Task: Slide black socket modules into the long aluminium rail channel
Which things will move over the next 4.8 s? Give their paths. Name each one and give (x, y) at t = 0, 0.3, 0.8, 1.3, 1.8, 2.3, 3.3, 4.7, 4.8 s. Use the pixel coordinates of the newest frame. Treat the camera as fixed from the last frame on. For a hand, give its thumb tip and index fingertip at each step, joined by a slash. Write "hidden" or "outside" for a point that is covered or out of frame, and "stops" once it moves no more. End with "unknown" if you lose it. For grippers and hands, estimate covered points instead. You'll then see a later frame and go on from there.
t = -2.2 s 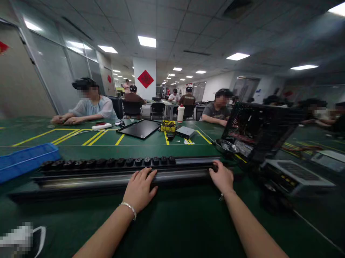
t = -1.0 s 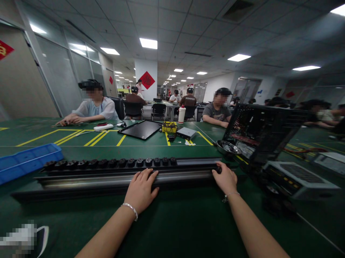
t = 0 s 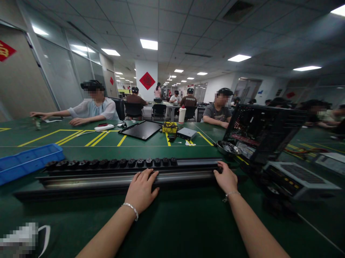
black socket module: (220, 169) (220, 169) (223, 170) (223, 170) (224, 170) (225, 170) (226, 170) stops
right hand: (216, 170)/(217, 163) (216, 170)/(217, 163) (216, 170)/(221, 166) (217, 169)/(223, 166) (218, 169)/(223, 165) (219, 169)/(223, 165) (221, 169)/(224, 164) (223, 169)/(226, 166) (223, 170)/(226, 167)

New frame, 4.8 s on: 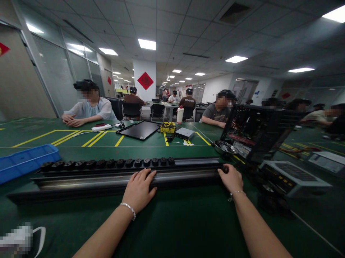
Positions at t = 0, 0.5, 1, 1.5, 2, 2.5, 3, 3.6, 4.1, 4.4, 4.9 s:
black socket module: (225, 169) (225, 169) (226, 169) (226, 168) (228, 169) (229, 169) (229, 169) (230, 169) stops
right hand: (220, 169)/(223, 166) (220, 169)/(223, 165) (221, 168)/(223, 164) (221, 168)/(223, 164) (221, 168)/(227, 166) (223, 167)/(227, 166) (223, 168)/(227, 166) (224, 168)/(228, 166) stops

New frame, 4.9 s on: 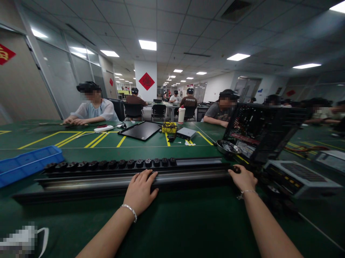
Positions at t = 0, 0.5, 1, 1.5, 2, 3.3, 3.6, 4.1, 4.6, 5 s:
black socket module: (236, 170) (238, 170) (238, 169) (239, 170) (241, 169) (244, 169) (246, 169) stops
right hand: (230, 169)/(233, 167) (231, 169)/(234, 167) (232, 169)/(234, 167) (233, 169)/(236, 166) (234, 169)/(238, 166) (237, 169)/(241, 166) (237, 168)/(244, 166) (238, 169)/(246, 168) stops

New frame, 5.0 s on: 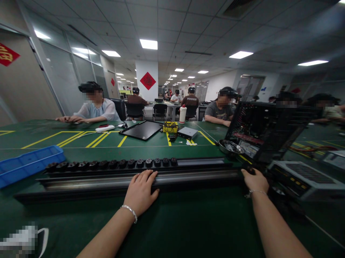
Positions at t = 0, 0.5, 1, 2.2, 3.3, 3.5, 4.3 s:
black socket module: (251, 171) (252, 171) (254, 172) (268, 176) (273, 173) (274, 173) hidden
left hand: (156, 188)/(157, 173) (156, 188)/(158, 172) (156, 189)/(158, 173) (156, 190)/(157, 173) (155, 189)/(154, 183) (151, 190)/(152, 183) (146, 189)/(149, 189)
right hand: (242, 169)/(249, 170) (243, 169)/(249, 170) (245, 170)/(251, 171) (260, 178)/(269, 174) unknown

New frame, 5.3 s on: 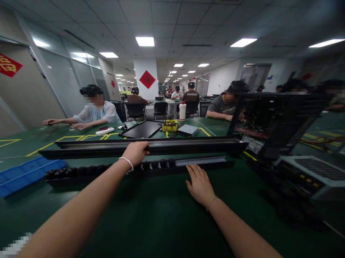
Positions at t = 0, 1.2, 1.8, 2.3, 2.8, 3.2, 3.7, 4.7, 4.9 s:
long empty aluminium rail: (143, 148) (145, 153) (147, 155) stops
long aluminium rail with socket modules: (141, 171) (141, 171) (141, 171) (139, 172) (132, 183) (128, 185) (125, 185) stops
black socket module: (171, 163) (171, 163) (171, 163) (171, 163) (171, 163) (168, 175) (166, 176) (167, 176) (168, 175)
left hand: (147, 152)/(147, 149) (151, 153)/(151, 150) (152, 151)/(150, 152) (149, 177)/(150, 162) (139, 189)/(140, 173) (158, 182)/(158, 168) (162, 181)/(163, 174) (161, 181)/(164, 178) (161, 181)/(164, 178)
right hand: (189, 180)/(187, 167) (188, 182)/(186, 166) (189, 182)/(186, 166) (188, 181)/(185, 167) (183, 185)/(179, 176) (169, 178)/(168, 169) (165, 179)/(163, 172) (166, 178)/(164, 172) (167, 178)/(166, 168)

